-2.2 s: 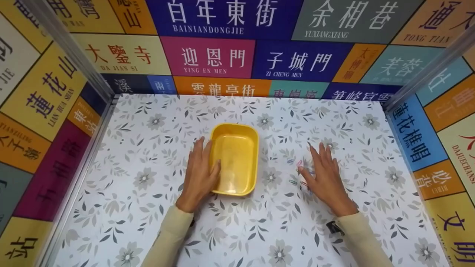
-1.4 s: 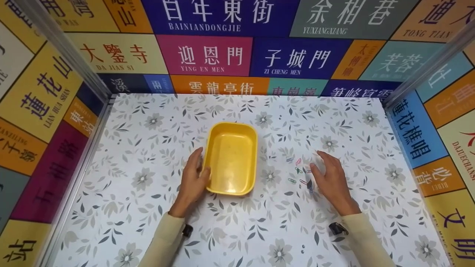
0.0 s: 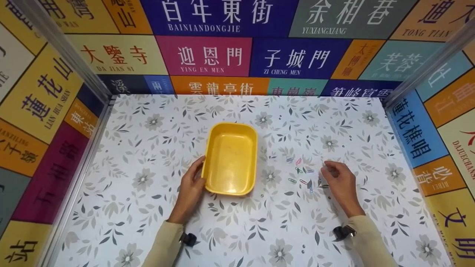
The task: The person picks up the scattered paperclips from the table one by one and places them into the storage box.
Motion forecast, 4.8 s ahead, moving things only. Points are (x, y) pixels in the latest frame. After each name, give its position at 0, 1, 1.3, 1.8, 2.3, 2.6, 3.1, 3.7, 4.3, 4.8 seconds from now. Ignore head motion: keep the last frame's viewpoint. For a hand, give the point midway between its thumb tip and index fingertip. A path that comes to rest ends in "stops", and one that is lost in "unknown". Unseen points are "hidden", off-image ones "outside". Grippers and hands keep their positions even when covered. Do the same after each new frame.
pale white paperclip: (317, 168) (317, 168) (317, 168) (317, 167) (317, 164) (315, 161) (306, 158) (292, 159) (280, 158) (271, 158)
right hand: (328, 162) (322, 165) (321, 166) (322, 164) (322, 161) (320, 158) (311, 156) (297, 156) (286, 155) (277, 156)

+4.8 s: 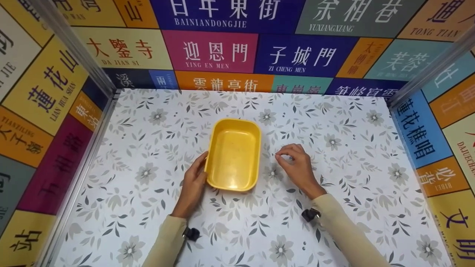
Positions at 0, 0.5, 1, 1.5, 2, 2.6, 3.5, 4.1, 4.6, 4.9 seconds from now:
pale white paperclip: (275, 155) (264, 154) (254, 155) (245, 155) (234, 157) (226, 158) (219, 164) stops
right hand: (280, 153) (269, 151) (259, 153) (251, 153) (240, 156) (233, 157) (224, 161) (224, 159) (230, 157) (236, 156)

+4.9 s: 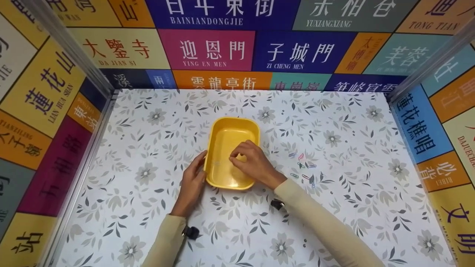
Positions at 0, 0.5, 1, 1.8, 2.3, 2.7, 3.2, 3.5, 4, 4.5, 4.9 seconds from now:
right hand: (235, 155) (246, 154) (264, 159) (285, 158) (304, 156) (314, 156) (317, 159) (316, 161) (316, 163) (318, 163) (321, 164)

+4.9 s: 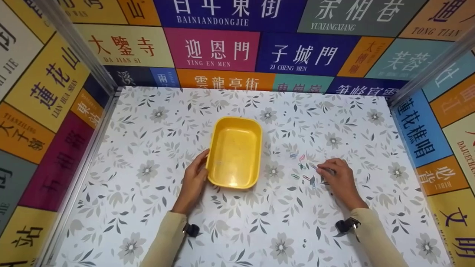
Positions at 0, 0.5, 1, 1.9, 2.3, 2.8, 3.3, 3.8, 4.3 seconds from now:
blue paperclip: (315, 168) (314, 168) (314, 168) (310, 167) (308, 163) (300, 161) (292, 159) (284, 158) (277, 156)
right hand: (322, 165) (321, 166) (322, 167) (318, 165) (315, 162) (308, 159) (300, 158) (292, 158) (285, 157)

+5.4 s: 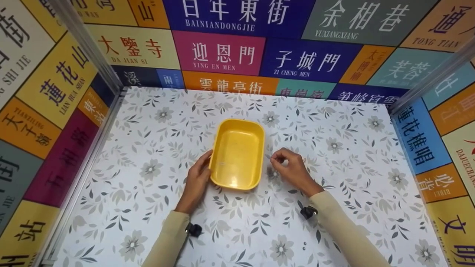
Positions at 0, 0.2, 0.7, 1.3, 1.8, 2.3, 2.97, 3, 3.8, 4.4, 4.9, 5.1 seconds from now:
blue paperclip: (268, 157) (265, 157) (254, 155) (247, 155) (241, 152) (236, 152) (227, 153) (227, 153) (226, 159) stops
right hand: (276, 157) (273, 157) (263, 155) (255, 154) (250, 152) (244, 151) (234, 152) (234, 152) (232, 152) (241, 151) (256, 153) (263, 154)

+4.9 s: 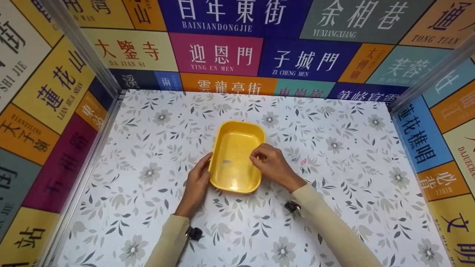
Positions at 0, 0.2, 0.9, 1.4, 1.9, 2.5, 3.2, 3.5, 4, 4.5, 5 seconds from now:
right hand: (256, 155) (262, 155) (283, 160) (296, 165) (304, 169) (307, 173) (302, 178) stops

